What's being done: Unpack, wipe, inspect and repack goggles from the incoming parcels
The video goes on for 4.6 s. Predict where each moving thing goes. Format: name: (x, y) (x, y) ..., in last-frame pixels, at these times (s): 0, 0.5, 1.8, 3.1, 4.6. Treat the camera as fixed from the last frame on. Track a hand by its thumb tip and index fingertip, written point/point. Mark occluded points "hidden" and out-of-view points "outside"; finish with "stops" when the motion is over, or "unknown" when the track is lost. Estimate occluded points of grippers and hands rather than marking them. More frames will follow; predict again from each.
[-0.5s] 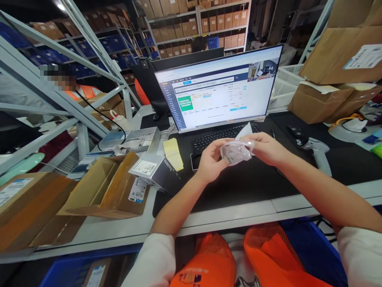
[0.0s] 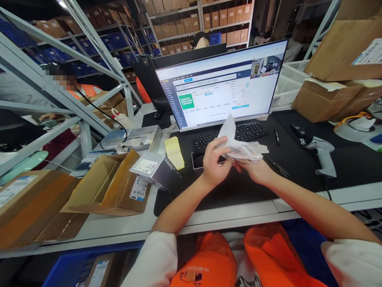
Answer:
clear safety goggles: (242, 152) (249, 163) hidden (230, 151) (230, 153)
light grey drawstring pouch: (236, 143) (246, 160) (253, 167) (243, 170) (254, 161)
left hand: (236, 155)/(230, 151) (245, 165)/(239, 152) (245, 161)/(245, 164) (225, 159)/(218, 163) (229, 159)/(225, 161)
right hand: (232, 160)/(234, 167) (247, 159)/(251, 165) (243, 170)/(239, 165) (251, 161)/(247, 162) (258, 158)/(245, 148)

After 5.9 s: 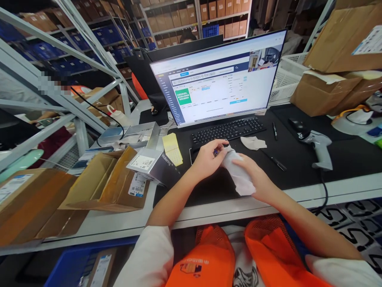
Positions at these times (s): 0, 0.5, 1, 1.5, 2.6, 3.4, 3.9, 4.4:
light grey drawstring pouch: (239, 172) (240, 182) (246, 172) (243, 172) (236, 170) (249, 166) (250, 174) (265, 167)
black zippered goggle case: (197, 153) (197, 153) (197, 153) (197, 153) (197, 153) (197, 153) (197, 153) (214, 150)
left hand: (225, 152)/(229, 145) (237, 160)/(240, 153) (239, 164)/(238, 168) (237, 156)/(233, 164) (232, 164)/(230, 161) (220, 151)/(201, 159) (259, 156)/(247, 164) (207, 153)/(200, 152)
right hand: (237, 182)/(232, 162) (234, 185)/(225, 169) (248, 172)/(239, 166) (241, 166)/(245, 172) (248, 173)/(247, 164) (286, 152)/(298, 167) (254, 166)/(253, 161) (280, 160)/(277, 157)

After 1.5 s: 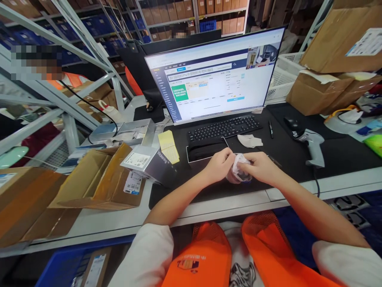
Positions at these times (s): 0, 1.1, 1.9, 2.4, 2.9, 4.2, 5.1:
light grey drawstring pouch: (240, 169) (233, 168) (246, 164) (247, 172) (261, 164) (234, 182) (239, 189)
black zippered goggle case: (207, 148) (207, 148) (207, 148) (207, 148) (210, 147) (232, 184) (228, 185)
left hand: (235, 154)/(231, 161) (229, 161)/(228, 158) (218, 148)/(199, 156) (256, 153)/(245, 161) (204, 151)/(198, 149) (225, 195)/(222, 180) (230, 202)/(227, 199)
right hand: (238, 163)/(242, 169) (245, 171)/(244, 162) (282, 149)/(293, 164) (251, 163)/(249, 159) (276, 158)/(273, 155) (255, 180)/(244, 177) (256, 182)/(252, 181)

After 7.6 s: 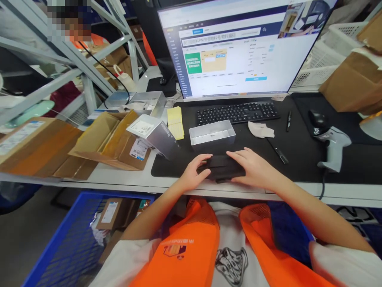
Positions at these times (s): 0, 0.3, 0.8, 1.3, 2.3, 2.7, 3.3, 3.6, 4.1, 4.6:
black zippered goggle case: (221, 167) (229, 162) (230, 159) (233, 167) (244, 159) (237, 162) (218, 156) (220, 151) (210, 124) (210, 130)
left hand: (209, 168)/(211, 158) (207, 163)/(210, 162) (206, 162)/(204, 169) (235, 154)/(230, 161) (241, 173)/(247, 158) (230, 168)/(243, 158) (213, 167)/(221, 157) (213, 166)/(204, 151) (195, 128)/(191, 120) (199, 135)/(195, 127)
right hand: (232, 178)/(224, 152) (238, 171)/(234, 146) (239, 168)/(236, 143) (224, 166)/(223, 148) (249, 143)/(248, 150) (247, 143)/(244, 147) (241, 140)/(236, 155) (244, 126)/(228, 136) (230, 110)/(230, 112) (224, 122)/(221, 117)

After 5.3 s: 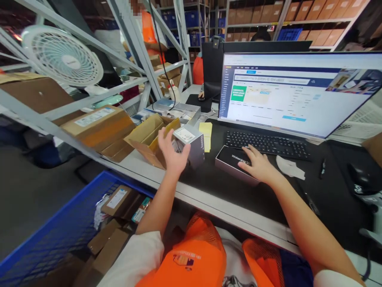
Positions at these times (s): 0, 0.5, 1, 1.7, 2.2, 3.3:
black zippered goggle case: (235, 159) (259, 162) (254, 177) (264, 167) (259, 173) (245, 166)
silver inner box tray: (235, 168) (244, 164) (236, 163) (240, 161) (233, 169) (229, 168)
printed goggle box sleeve: (189, 146) (207, 132) (222, 144) (222, 133) (217, 137) (207, 137)
left hand: (192, 146)/(176, 131) (191, 126)/(196, 127) (209, 138)/(220, 142) (199, 128)/(200, 129) (197, 132)/(199, 129) (192, 137)/(205, 132)
right hand: (240, 161)/(244, 150) (250, 176)/(263, 155) (249, 185)/(263, 172) (253, 183)/(268, 162) (250, 190)/(263, 165) (235, 185)/(243, 163)

